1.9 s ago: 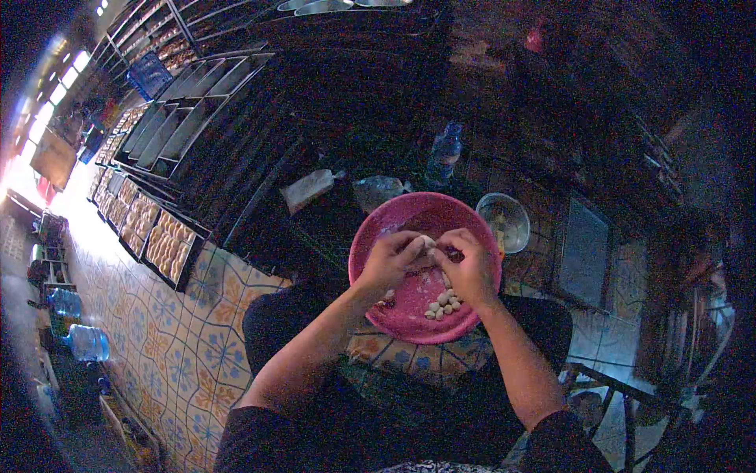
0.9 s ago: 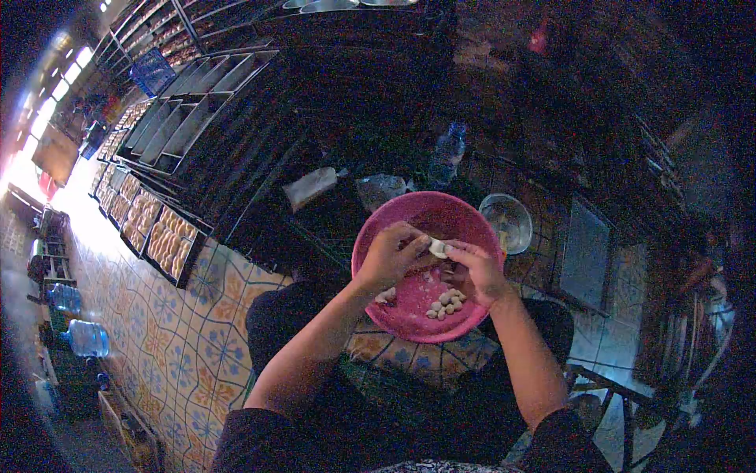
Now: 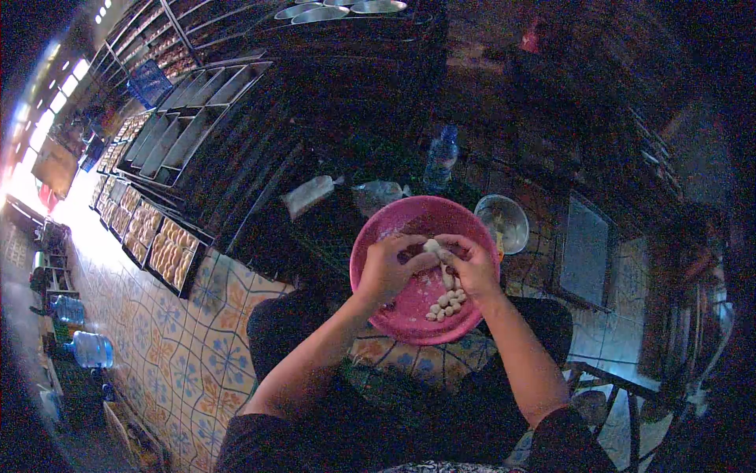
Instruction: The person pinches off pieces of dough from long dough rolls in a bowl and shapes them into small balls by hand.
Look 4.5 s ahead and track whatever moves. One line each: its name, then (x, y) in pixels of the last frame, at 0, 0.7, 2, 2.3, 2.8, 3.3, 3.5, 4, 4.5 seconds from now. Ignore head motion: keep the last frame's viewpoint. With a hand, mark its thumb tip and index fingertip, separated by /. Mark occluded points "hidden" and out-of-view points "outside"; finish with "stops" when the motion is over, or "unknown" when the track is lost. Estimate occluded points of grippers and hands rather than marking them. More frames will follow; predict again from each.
small pale dough piece: (433, 247) (427, 254) (435, 267) (437, 279) (430, 266) (435, 269) (429, 258) (443, 265) (433, 266)
left hand: (427, 249)/(423, 240) (415, 240)/(420, 238) (429, 263)/(428, 254) (432, 263)/(430, 260) (430, 263)/(421, 253) (424, 258)/(422, 253) (423, 257)/(423, 255) (435, 260)/(432, 255) (428, 255)/(422, 248)
right hand: (438, 250)/(436, 239) (431, 263)/(434, 248) (444, 264)/(445, 251) (434, 274)/(440, 256) (439, 275)/(439, 257) (438, 275)/(440, 259) (437, 268)/(439, 254) (443, 260)/(445, 253) (442, 267)/(444, 253)

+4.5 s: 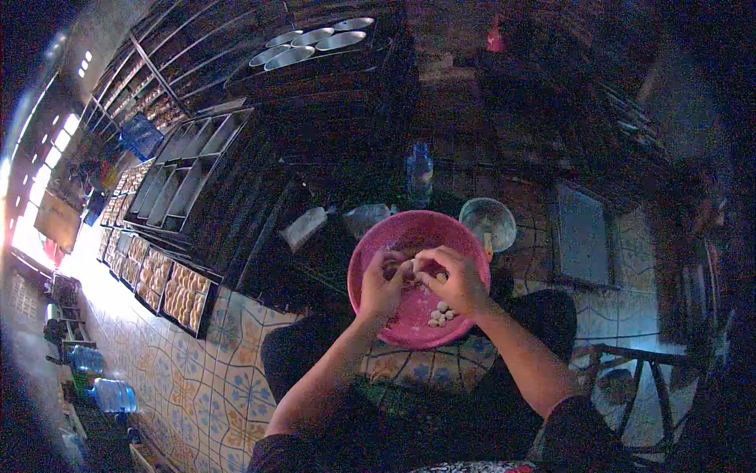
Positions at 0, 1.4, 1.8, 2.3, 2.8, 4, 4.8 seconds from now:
left hand: (410, 262)/(404, 257) (411, 262)/(400, 254) (412, 265)/(410, 257) (420, 264)/(423, 260) (415, 267)/(425, 268) (417, 282)/(420, 275) (414, 272)/(418, 270)
right hand: (421, 270)/(421, 257) (424, 281)/(428, 269) (418, 276)/(415, 268) (423, 272)/(429, 257) (425, 269)/(437, 264) (432, 286)/(423, 267) (431, 271)/(426, 262)

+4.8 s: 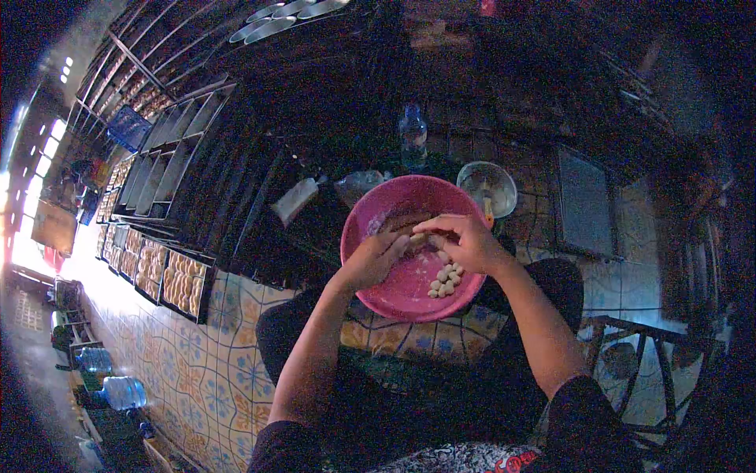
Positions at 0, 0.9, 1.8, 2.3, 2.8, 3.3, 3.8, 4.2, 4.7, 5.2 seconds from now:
small pale dough piece: (416, 239) (419, 251) (422, 248) (420, 251) (443, 225) (415, 236) (415, 234) (418, 232) (408, 232) (409, 233)
left hand: (408, 242)/(413, 239) (416, 255)/(423, 240) (408, 247)/(411, 236) (414, 250)/(418, 238) (391, 282)/(389, 272) (407, 240)/(403, 235) (399, 227)/(395, 216) (403, 229)/(405, 225) (399, 226)/(409, 226) (399, 225)/(412, 226)
right hand: (427, 240)/(422, 231) (423, 252)/(422, 239) (417, 254)/(416, 236) (422, 256)/(423, 244) (441, 225)/(438, 210) (419, 245)/(419, 232) (417, 235)/(417, 226) (424, 227)/(419, 221) (420, 237)/(418, 220) (420, 236)/(420, 226)

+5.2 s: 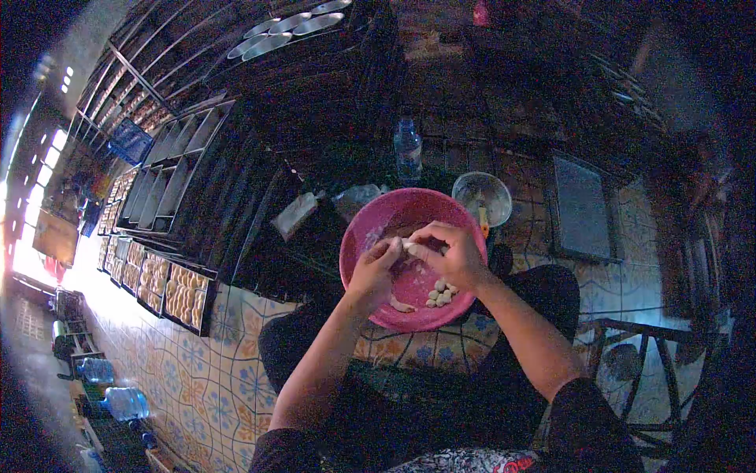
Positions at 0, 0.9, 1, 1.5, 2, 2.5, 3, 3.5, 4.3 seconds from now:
small pale dough piece: (404, 245) (410, 256) (409, 256) (409, 250) (409, 244) (408, 245) (410, 253) (422, 260) (404, 240)
left hand: (394, 237)/(407, 238) (397, 243)/(401, 239) (398, 246)/(398, 241) (417, 256)/(417, 234) (407, 246)/(408, 239) (402, 244)/(396, 232) (400, 245)/(395, 240) (417, 252)/(415, 250) (407, 240)/(403, 237)
right hand: (414, 247)/(414, 237) (411, 262)/(422, 253) (410, 264)/(420, 255) (420, 262)/(426, 249) (416, 251)/(417, 232) (415, 253)/(414, 234) (410, 267)/(411, 246) (419, 268)/(431, 257) (422, 245)/(418, 236)

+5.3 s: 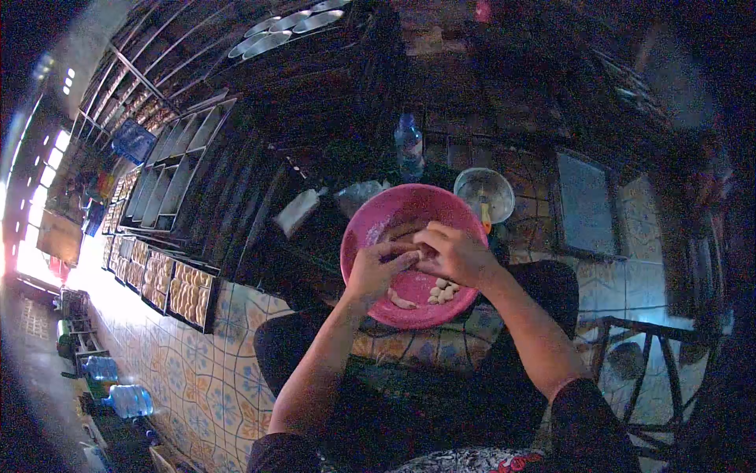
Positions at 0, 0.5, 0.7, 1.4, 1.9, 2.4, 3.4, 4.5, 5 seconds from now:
small pale dough piece: (422, 251) (428, 232) (433, 242) (435, 243) (435, 243) hidden hidden hidden hidden
short dough strip: (402, 302) (402, 302) (403, 293) (406, 266) (415, 267) (411, 261) hidden hidden hidden
small pale dough piece: hidden hidden hidden hidden hidden (421, 264) (414, 258) (422, 258) (421, 237)
left hand: (413, 253)/(412, 249) (387, 286)/(388, 279) (407, 293)/(406, 290) (406, 270)/(406, 251) (419, 274)/(423, 251) (411, 257)/(410, 250) (409, 257)/(415, 244) (415, 258)/(415, 255) (401, 272)/(410, 254)
right hand: (421, 259)/(419, 240) (430, 235)/(435, 242) (433, 230)/(434, 238) (442, 258)/(433, 247) (441, 244)/(433, 238) (417, 268)/(418, 251) (419, 265)/(418, 250) (424, 262)/(424, 251) (426, 238)/(421, 234)

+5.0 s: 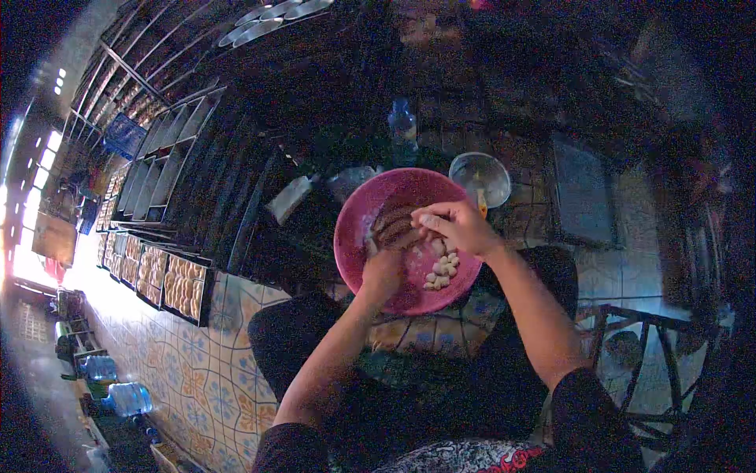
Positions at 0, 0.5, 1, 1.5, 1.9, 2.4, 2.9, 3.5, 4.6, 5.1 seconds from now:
small pale dough piece: (417, 221) (408, 230) (399, 223) (395, 220) (406, 225) (399, 223) (399, 218) (406, 223) (407, 218) (397, 219)
left hand: (396, 258)/(406, 240) (406, 230)/(402, 225) (388, 220)/(389, 213) (391, 219)/(392, 211) (401, 224)/(400, 217) (398, 223)/(396, 223) (397, 221)/(395, 213) (399, 223)/(401, 214) (399, 220)/(404, 218) (391, 218)/(390, 220)
right hand: (423, 222)/(417, 218) (410, 228)/(411, 219) (408, 216)/(405, 204) (406, 228)/(403, 211) (411, 233)/(409, 219) (407, 234)/(402, 217) (411, 226)/(408, 213) (409, 225)/(413, 218) (411, 224)/(411, 216) (403, 233)/(400, 210)

